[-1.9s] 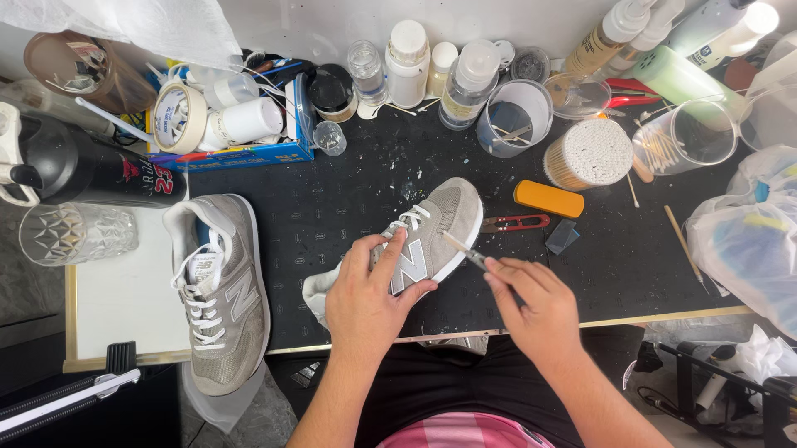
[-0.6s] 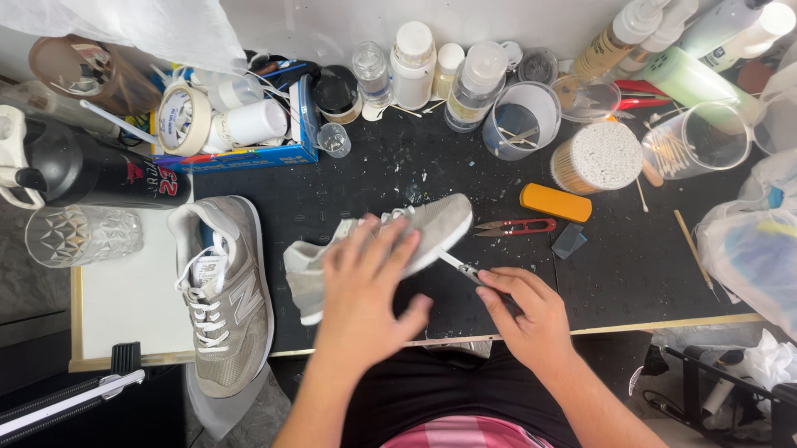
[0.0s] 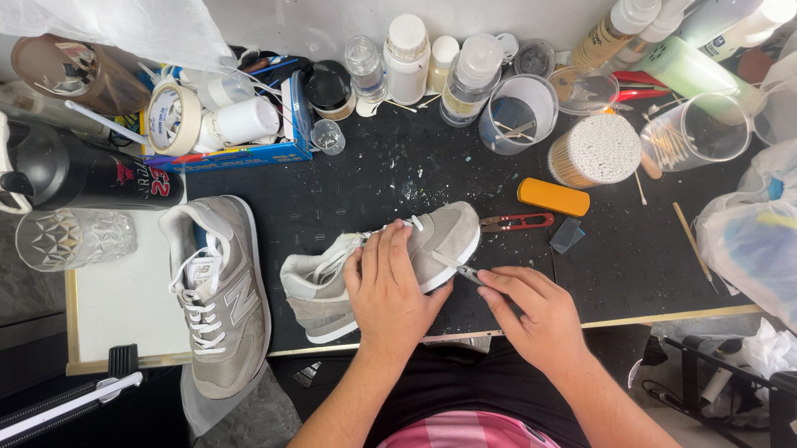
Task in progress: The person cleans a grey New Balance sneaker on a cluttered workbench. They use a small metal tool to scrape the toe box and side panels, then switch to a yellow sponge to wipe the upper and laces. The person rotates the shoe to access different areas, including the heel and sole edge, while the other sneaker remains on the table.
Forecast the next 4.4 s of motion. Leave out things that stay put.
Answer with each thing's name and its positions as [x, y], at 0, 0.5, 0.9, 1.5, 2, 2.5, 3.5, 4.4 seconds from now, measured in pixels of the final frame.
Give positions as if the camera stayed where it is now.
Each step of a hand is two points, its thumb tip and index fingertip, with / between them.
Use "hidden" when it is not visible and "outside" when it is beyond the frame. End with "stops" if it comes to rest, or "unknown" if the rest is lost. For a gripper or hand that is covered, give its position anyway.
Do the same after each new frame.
slim metal utility knife: [476, 277] [486, 266] [485, 264] [480, 268] [482, 266] [488, 260] [493, 253] [494, 251]
right hand: [485, 294]/[484, 275] [493, 282]/[493, 265] [489, 278]/[492, 264] [484, 281]/[487, 270] [485, 278]/[490, 266] [491, 271]/[493, 259] [499, 266]/[500, 253] [498, 261]/[500, 248]

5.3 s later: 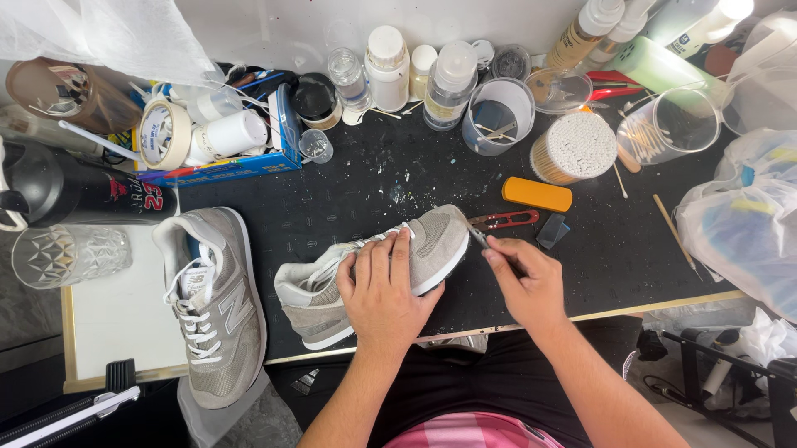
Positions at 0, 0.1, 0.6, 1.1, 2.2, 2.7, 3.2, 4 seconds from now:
slim metal utility knife: [486, 245] [484, 250] [483, 248] [483, 249] [477, 249] [477, 253] [477, 253] [515, 262]
left hand: [439, 279]/[401, 231] [438, 280]/[403, 229] [438, 278]/[401, 230] [436, 276]/[404, 225] [426, 283]/[414, 227] [427, 284]/[415, 229] [427, 283]/[414, 228] [419, 324]/[451, 262]
right hand: [489, 254]/[489, 240] [488, 259]/[488, 245] [487, 258]/[485, 245] [490, 260]/[487, 245] [474, 251]/[476, 236] [475, 257]/[475, 242] [476, 259]/[473, 243] [507, 270]/[500, 254]

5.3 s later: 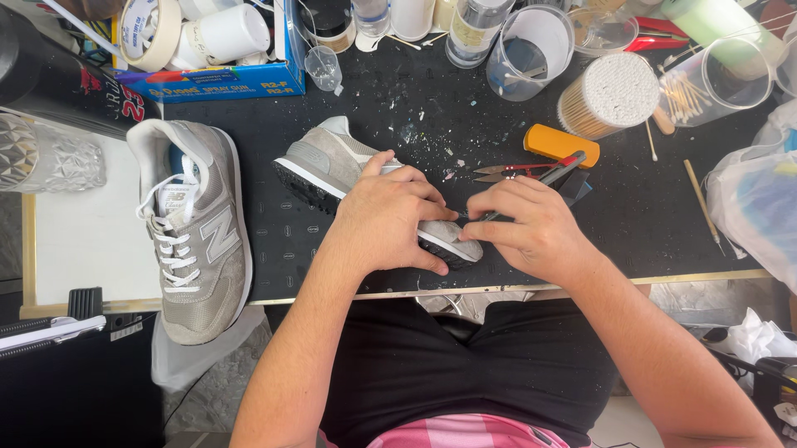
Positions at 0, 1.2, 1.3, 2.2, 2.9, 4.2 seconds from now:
slim metal utility knife: [523, 193] [538, 210] [537, 205] [542, 215] [539, 215] [536, 220]
right hand: [489, 237]/[467, 233] [496, 242]/[483, 237] [494, 238]/[481, 233] [504, 243]/[491, 241] [504, 245]/[493, 242] [499, 253]/[488, 252]

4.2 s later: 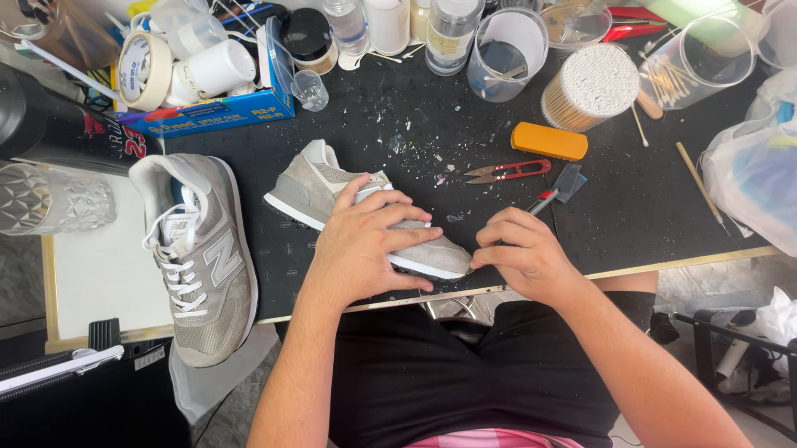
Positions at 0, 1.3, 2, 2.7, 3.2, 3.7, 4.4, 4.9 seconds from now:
slim metal utility knife: [519, 224] [560, 213] [524, 208] [526, 192] [511, 223] [510, 222] [494, 237] [494, 237]
left hand: [429, 292]/[439, 235] [444, 271]/[436, 228] [426, 270]/[443, 199] [427, 270]/[441, 197] [436, 247]/[427, 173] [439, 252]/[428, 176] [442, 249]/[411, 173] [440, 250]/[411, 173]
right hand: [487, 258]/[475, 258] [528, 217]/[525, 206] [481, 220]/[501, 224] [485, 200]/[496, 207] [504, 228]/[501, 221] [500, 228]/[503, 213] [488, 238]/[485, 230] [486, 238]/[485, 229]

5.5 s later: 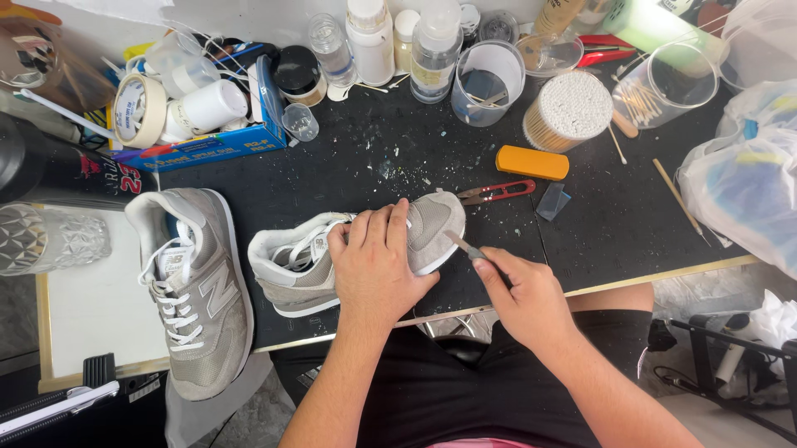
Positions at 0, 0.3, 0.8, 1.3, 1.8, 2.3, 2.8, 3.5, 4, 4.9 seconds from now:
grey New Balance sneaker: [357, 254] [356, 255] [356, 255] [357, 256] [358, 256] [357, 252] [355, 241] [353, 241] [350, 239] [353, 246]
slim metal utility knife: [488, 263] [490, 258] [492, 255] [488, 255] [483, 263] [504, 234] [514, 254] stops
orange-yellow cleaning brush: [533, 163] [533, 163] [533, 163] [533, 163] [533, 163] [533, 163] [533, 163] [477, 188] [466, 199] [477, 206]
left hand: [432, 271]/[402, 200] [431, 273]/[400, 199] [430, 273]/[399, 201] [431, 273]/[400, 202] [433, 275]/[402, 203] [431, 270]/[403, 197] [442, 278]/[457, 234] [416, 270]/[404, 186] [419, 266]/[404, 184] [420, 280]/[413, 199]
right hand: [478, 264]/[479, 249] [484, 258]/[484, 249] [486, 257]/[486, 246] [482, 256]/[483, 246] [474, 265]/[474, 254] [499, 244]/[501, 219] [518, 213]/[520, 189] [483, 199]/[461, 184] [453, 220]/[446, 214] [474, 224]/[476, 223]

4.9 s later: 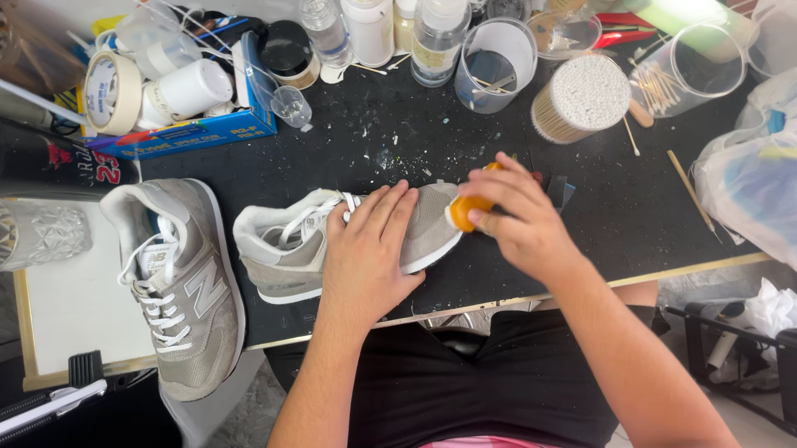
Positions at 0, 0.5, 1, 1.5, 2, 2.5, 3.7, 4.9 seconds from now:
grey New Balance sneaker: [347, 240] [360, 260] [362, 270] [368, 264] [352, 271] [345, 267] [339, 243] [339, 240]
orange-yellow cleaning brush: [481, 199] [540, 195] [590, 195] [575, 191] [587, 183] [533, 194] [424, 230] [458, 152]
left hand: [418, 275]/[412, 191] [448, 301]/[427, 226] [470, 264]/[458, 210] [398, 273]/[393, 263] [376, 275]/[352, 254] [353, 241]/[342, 231] [356, 225]/[350, 214] [345, 213]/[341, 202]
right hand: [476, 218]/[479, 217] [534, 209]/[541, 198] [576, 200]/[593, 184] [562, 199]/[577, 176] [579, 191]/[593, 175] [539, 208]/[542, 194] [444, 243]/[425, 239] [475, 158]/[463, 160]

